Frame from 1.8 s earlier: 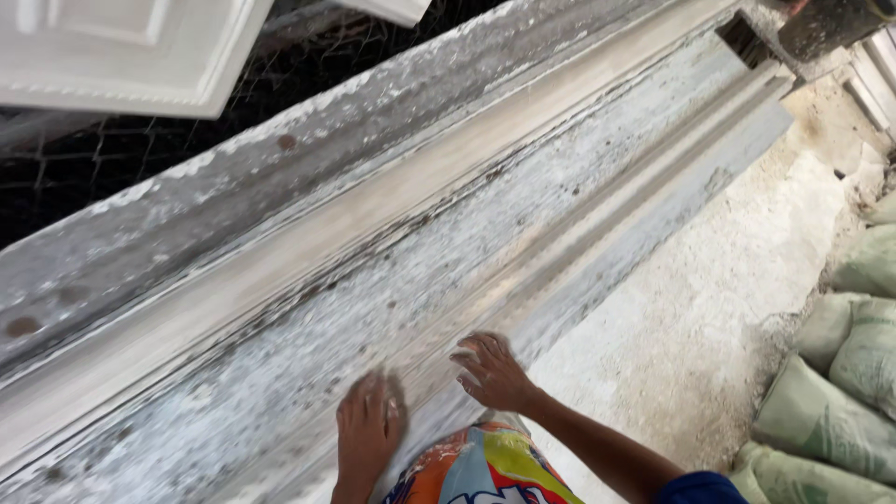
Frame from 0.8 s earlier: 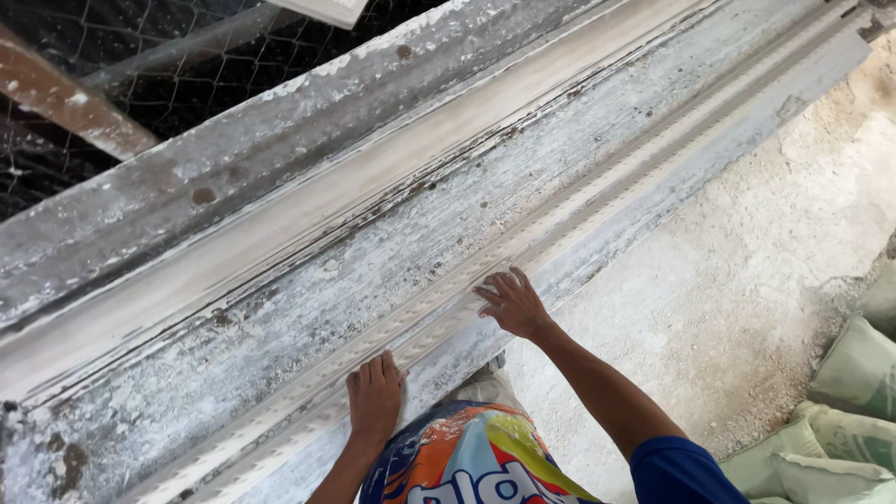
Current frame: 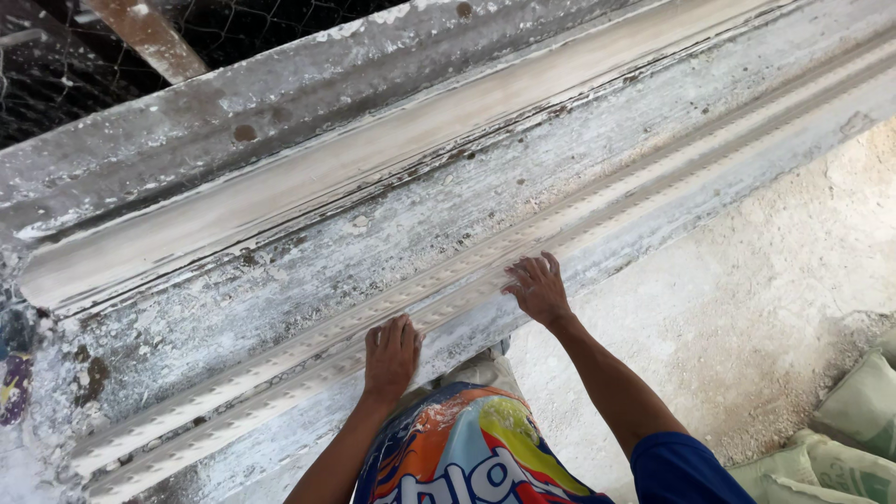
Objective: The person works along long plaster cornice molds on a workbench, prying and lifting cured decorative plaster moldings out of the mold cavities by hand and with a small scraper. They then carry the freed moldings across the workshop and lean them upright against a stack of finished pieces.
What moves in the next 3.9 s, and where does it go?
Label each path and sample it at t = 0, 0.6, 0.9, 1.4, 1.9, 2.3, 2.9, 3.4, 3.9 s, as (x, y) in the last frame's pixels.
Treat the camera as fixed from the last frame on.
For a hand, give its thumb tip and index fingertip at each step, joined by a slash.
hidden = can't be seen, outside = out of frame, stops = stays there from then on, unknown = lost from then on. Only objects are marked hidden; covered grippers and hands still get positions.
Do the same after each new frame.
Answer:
white rope-patterned plaster molding strip: (493, 287) (489, 285) (499, 282) (500, 282) (505, 292) (513, 299) (537, 279) (541, 273) (523, 286)
white rope-patterned plaster molding strip: (483, 258) (483, 258) (483, 258) (483, 258) (483, 258) (483, 258) (524, 230) (531, 243) (521, 263)
left hand: (420, 336)/(409, 321) (421, 338)/(410, 324) (420, 335)/(412, 326) (420, 336)/(410, 329) (420, 337)/(425, 318) (441, 329)/(429, 312) (414, 303)/(394, 283) (413, 320)/(404, 306) (425, 316)/(406, 300)
right hand: (502, 288)/(505, 268) (492, 298)/(492, 270) (493, 293)/(497, 275) (494, 293)/(497, 276) (504, 298)/(507, 272) (516, 309)/(513, 295) (553, 285)/(553, 262) (562, 278)/(563, 265) (561, 278)/(560, 258)

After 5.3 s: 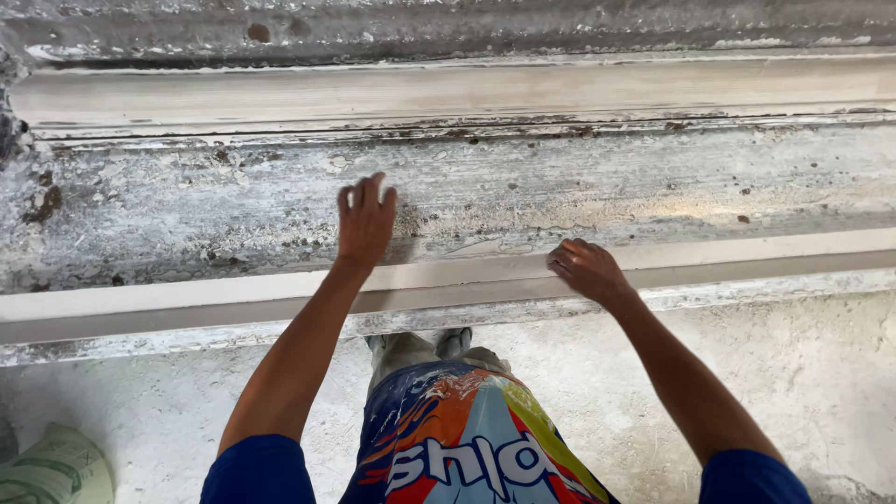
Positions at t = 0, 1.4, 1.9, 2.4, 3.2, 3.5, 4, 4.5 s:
white rope-patterned plaster molding strip: (490, 293) (458, 277) (479, 288) (478, 288) (547, 296) (557, 304) (551, 309) (555, 325)
white rope-patterned plaster molding strip: (490, 270) (456, 267) (479, 278) (480, 278) (551, 282) (559, 292) (552, 295) (555, 312)
left hand: (389, 211)/(394, 199) (386, 289)/(374, 265) (383, 304)/(372, 277) (352, 291)/(344, 266) (291, 292)/(273, 321) (283, 296)/(268, 328) (283, 283)/(258, 323) (276, 301)/(247, 336)
right hand: (547, 265)/(551, 257) (517, 279)/(514, 253) (508, 288)/(509, 262) (495, 292)/(490, 264) (800, 203)/(850, 201) (845, 252)/(883, 283) (828, 250)/(845, 268) (847, 264)/(855, 277)

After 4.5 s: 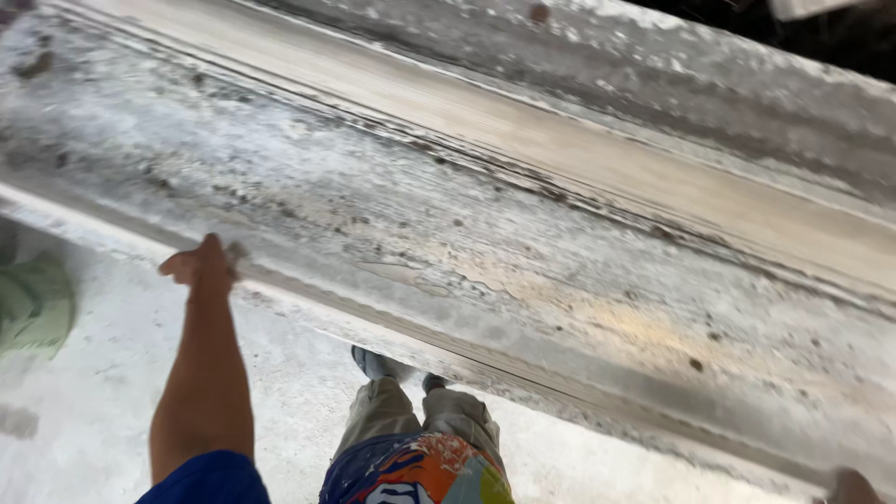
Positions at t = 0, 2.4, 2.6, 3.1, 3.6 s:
white rope-patterned plaster molding strip: (476, 378) hidden outside outside (548, 340)
white rope-patterned plaster molding strip: (479, 365) hidden outside outside (622, 373)
right hand: (834, 466)/(839, 484) (488, 391)/(494, 357) (499, 415)/(498, 352) outside unknown

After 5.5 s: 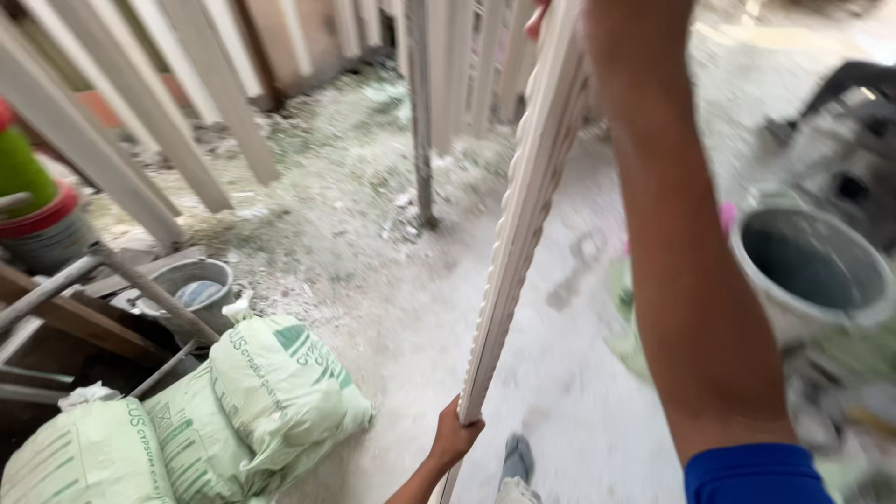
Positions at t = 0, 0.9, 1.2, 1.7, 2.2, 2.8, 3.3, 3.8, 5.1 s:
white rope-patterned plaster molding strip: (515, 224) outside outside outside outside outside outside outside outside
white rope-patterned plaster molding strip: (533, 228) outside outside outside outside outside outside outside outside
left hand: (479, 421)/(476, 406) (404, 205)/(397, 201) (357, 165)/(350, 162) (315, 86)/(307, 85) (286, 57)/(280, 56) (248, 49)/(238, 52) (207, 58)/(197, 62) (170, 84)/(159, 92) unknown

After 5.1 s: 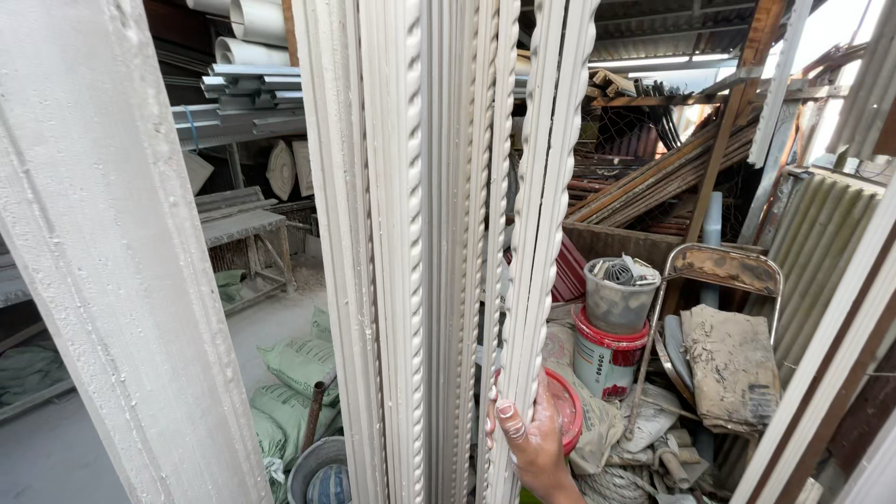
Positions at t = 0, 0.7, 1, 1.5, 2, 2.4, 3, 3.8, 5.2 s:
white rope-patterned plaster molding strip: (524, 252) (485, 280) (455, 300) (410, 268) (416, 260) (415, 253) (415, 256) (432, 272) (432, 272)
white rope-patterned plaster molding strip: (547, 252) (505, 278) (486, 297) (494, 265) (500, 250) (504, 244) (507, 259) (532, 258) (513, 271)
right hand: (503, 404)/(504, 369) (485, 410)/(478, 368) (477, 392)/(471, 349) (486, 368)/(472, 325) (489, 362)/(477, 320) (494, 364)/(481, 321) (501, 367)/(486, 324) (519, 372)/(506, 340) (501, 211)/(526, 188)

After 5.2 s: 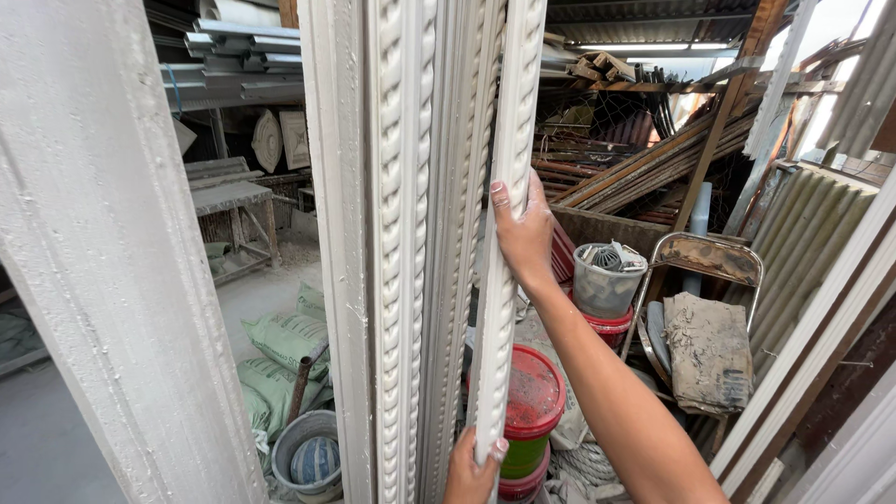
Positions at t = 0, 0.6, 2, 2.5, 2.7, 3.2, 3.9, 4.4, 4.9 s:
white rope-patterned plaster molding strip: (504, 252) (483, 275) hidden hidden hidden hidden hidden hidden hidden
left hand: (502, 440)/(494, 426) (477, 373)/(441, 349) outside outside outside outside outside outside outside
right hand: (496, 189)/(522, 167) outside/(508, 484) outside outside outside outside outside outside outside

